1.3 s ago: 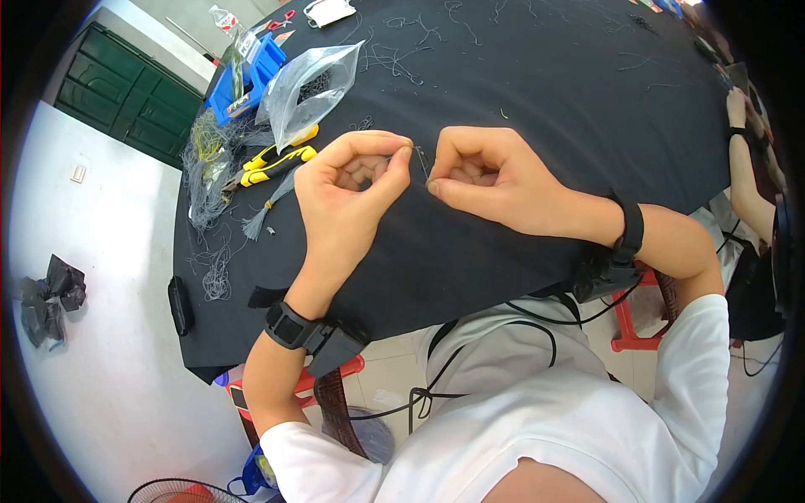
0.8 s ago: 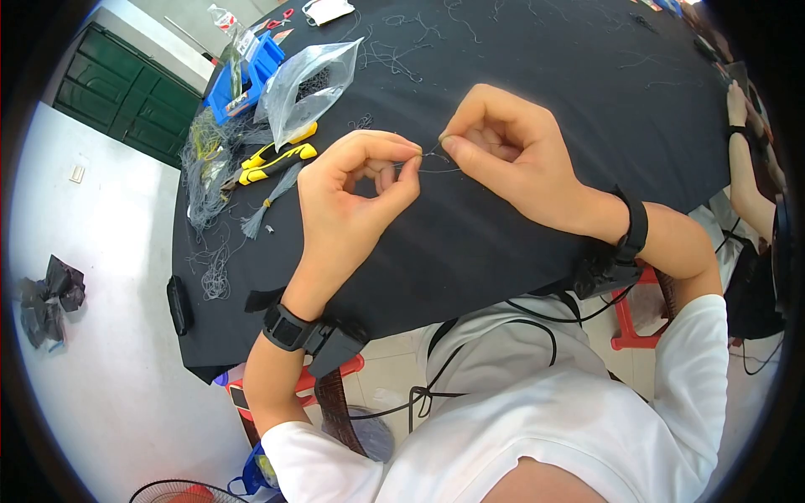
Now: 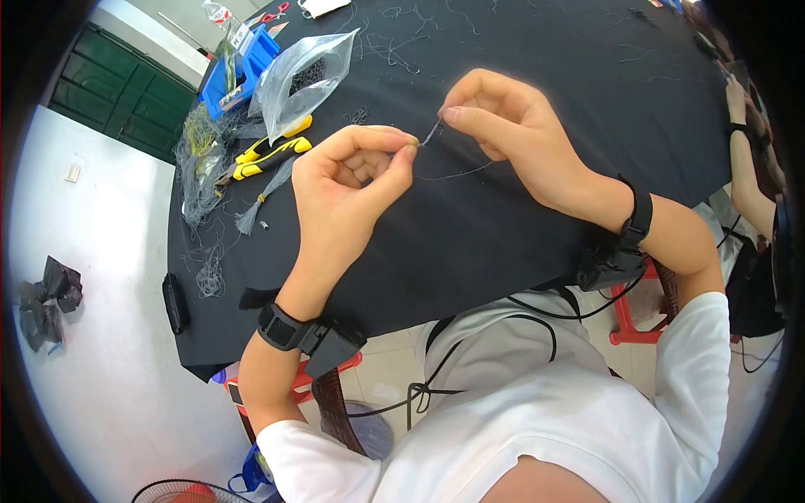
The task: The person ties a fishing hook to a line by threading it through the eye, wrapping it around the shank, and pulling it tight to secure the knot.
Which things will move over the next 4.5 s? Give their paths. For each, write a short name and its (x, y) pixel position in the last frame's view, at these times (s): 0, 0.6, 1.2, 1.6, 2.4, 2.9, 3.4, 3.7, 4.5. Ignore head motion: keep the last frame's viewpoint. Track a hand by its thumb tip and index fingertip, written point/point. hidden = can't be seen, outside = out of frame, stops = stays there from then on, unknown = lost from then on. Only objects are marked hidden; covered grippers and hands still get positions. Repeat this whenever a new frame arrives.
small metal fishing hook: (420, 145) (412, 139) (401, 133) (415, 138) (412, 138) (409, 136) (406, 135) (410, 137) (415, 140)
thin grey fishing line: (455, 174) (422, 165) (428, 179) (413, 178) (445, 177) (421, 183) (445, 177) (444, 177) (439, 192)
left hand: (407, 153)/(407, 138) (398, 145)/(396, 131) (387, 139)/(385, 128) (397, 145)/(398, 133) (397, 145)/(399, 135) unknown
right hand: (451, 118)/(450, 123) (436, 169)/(442, 173) (432, 160)/(428, 167) (425, 184)/(421, 190) (460, 119)/(455, 132) (437, 175)/(437, 178) (460, 157)/(465, 167) (450, 164)/(466, 175) (430, 155)/(422, 156)

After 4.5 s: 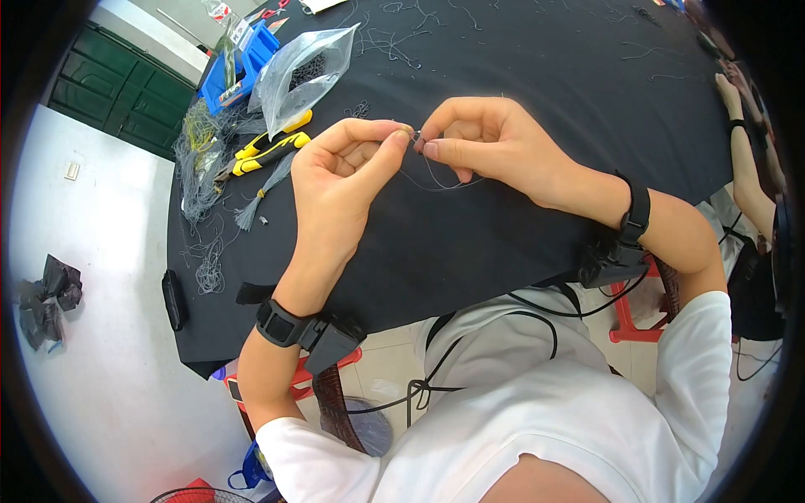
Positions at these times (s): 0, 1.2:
thin grey fishing line: (440, 187) (441, 170)
right hand: (431, 150)/(423, 151) (438, 139)/(439, 145)

